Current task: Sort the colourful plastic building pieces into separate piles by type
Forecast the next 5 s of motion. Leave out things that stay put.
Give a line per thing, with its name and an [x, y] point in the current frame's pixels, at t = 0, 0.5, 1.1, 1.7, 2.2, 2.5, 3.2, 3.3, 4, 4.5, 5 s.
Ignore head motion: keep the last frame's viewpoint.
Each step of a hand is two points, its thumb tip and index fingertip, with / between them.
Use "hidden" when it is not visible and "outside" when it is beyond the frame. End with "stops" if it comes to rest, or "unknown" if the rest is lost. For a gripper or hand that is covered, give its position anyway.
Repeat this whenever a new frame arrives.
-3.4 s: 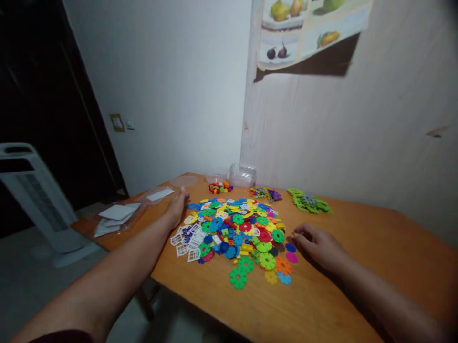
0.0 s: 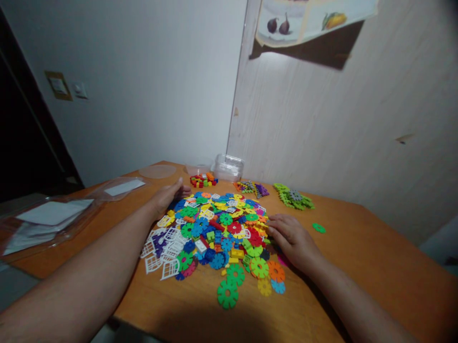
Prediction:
small yellow snowflake disc: [269, 227] [313, 220] [313, 224] [314, 228] stops
small yellow building block: hidden hidden hidden hidden [263, 205] [227, 188] [210, 187] [210, 188] hidden hidden hidden
small green snowflake disc: hidden hidden hidden hidden hidden hidden hidden hidden hidden [254, 221] [272, 209]
right hand: [272, 230]/[264, 228] [320, 221]/[317, 229] [311, 221]/[310, 227] [273, 229]/[271, 227] [264, 206]/[264, 208] [231, 191]/[232, 194] [216, 191]/[215, 189] [216, 191]/[215, 189] [246, 208]/[254, 212] [256, 226]/[256, 221] [277, 211]/[277, 218]

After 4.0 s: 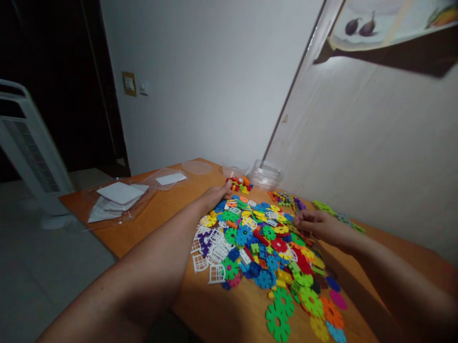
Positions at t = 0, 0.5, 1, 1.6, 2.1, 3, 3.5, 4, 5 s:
small green snowflake disc: hidden [299, 239] [321, 230] [373, 264] hidden hidden hidden hidden hidden
lime green snowflake disc: hidden hidden hidden hidden hidden [346, 237] [371, 264] hidden hidden
right hand: [292, 224]/[298, 229] [303, 246]/[298, 239] [330, 235]/[326, 242] [381, 264]/[387, 276] [334, 241]/[329, 241] [344, 235]/[343, 245] [375, 258]/[390, 274] [325, 241]/[321, 234] unknown

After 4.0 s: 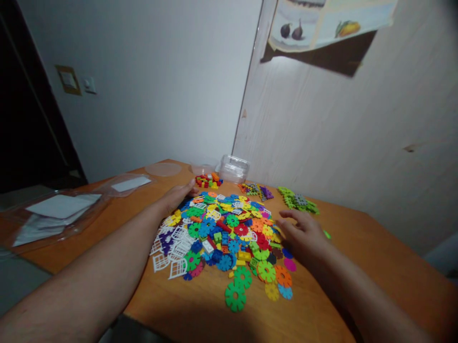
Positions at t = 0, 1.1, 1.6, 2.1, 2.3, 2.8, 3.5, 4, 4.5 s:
small yellow snowflake disc: hidden hidden hidden hidden hidden hidden [267, 233] [307, 222] [320, 234]
left hand: [196, 181]/[200, 193] [197, 180]/[200, 193] [197, 180]/[201, 194] [200, 182]/[205, 196] [202, 181]/[209, 195] [204, 181]/[214, 195] stops

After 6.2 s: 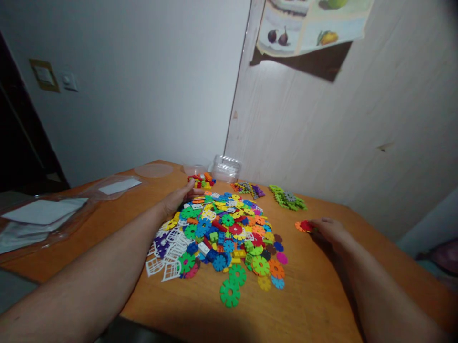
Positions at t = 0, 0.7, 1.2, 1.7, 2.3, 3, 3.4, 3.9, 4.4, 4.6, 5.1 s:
small orange snowflake disc: [258, 231] [256, 230] [268, 219] [303, 225] [305, 229] stops
small yellow building block: hidden hidden hidden hidden hidden [264, 221] [245, 195] [210, 183] [203, 185] [203, 185] hidden
right hand: [307, 221]/[315, 228] [257, 230]/[268, 233] [270, 215]/[277, 220] [306, 223]/[310, 227] [264, 236]/[268, 237] [267, 221]/[271, 225] [242, 200]/[248, 202] [208, 186]/[213, 185] [209, 184]/[215, 184] [220, 191]/[226, 193] [235, 210]/[244, 212]

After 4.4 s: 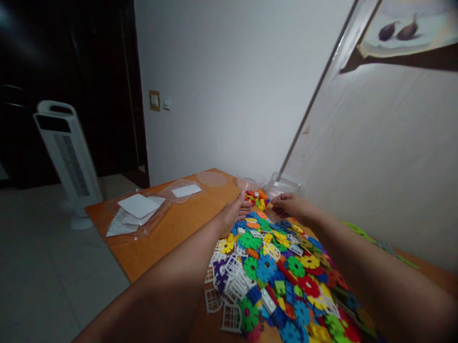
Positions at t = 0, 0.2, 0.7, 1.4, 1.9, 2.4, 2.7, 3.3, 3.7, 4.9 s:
small yellow snowflake disc: hidden hidden [301, 249] [445, 307] outside outside outside outside hidden hidden
small orange snowflake disc: hidden hidden hidden hidden [334, 273] [334, 273] [336, 273] [415, 291] [410, 309] hidden
right hand: [267, 204]/[274, 206] [282, 216]/[289, 220] [302, 248]/[313, 254] [442, 297]/[450, 311] outside [369, 302]/[354, 277] [351, 296]/[339, 270] [419, 291]/[407, 286] [431, 303]/[426, 299] [405, 291]/[412, 307]

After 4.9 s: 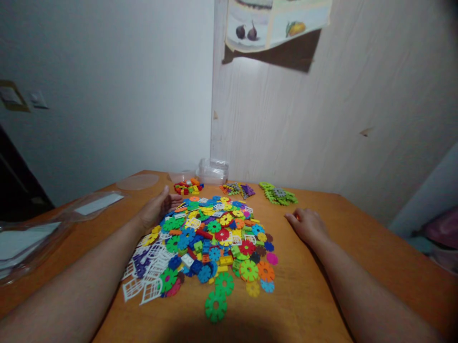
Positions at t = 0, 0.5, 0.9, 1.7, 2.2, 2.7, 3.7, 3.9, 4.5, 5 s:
small blue snowflake disc: [258, 231] [258, 231] [258, 231] [258, 231] [256, 229] [295, 223] hidden hidden [294, 231] [294, 231]
small yellow snowflake disc: hidden hidden [261, 236] [261, 236] [255, 221] [265, 237] [257, 224] [258, 226] hidden hidden
right hand: [287, 213]/[293, 221] [297, 205]/[292, 214] [301, 231]/[293, 218] [264, 225]/[265, 226] [259, 224]/[262, 228] [299, 216]/[299, 221] [261, 227]/[260, 227] [263, 227]/[263, 229] [255, 230]/[254, 230] [255, 232]/[256, 235]

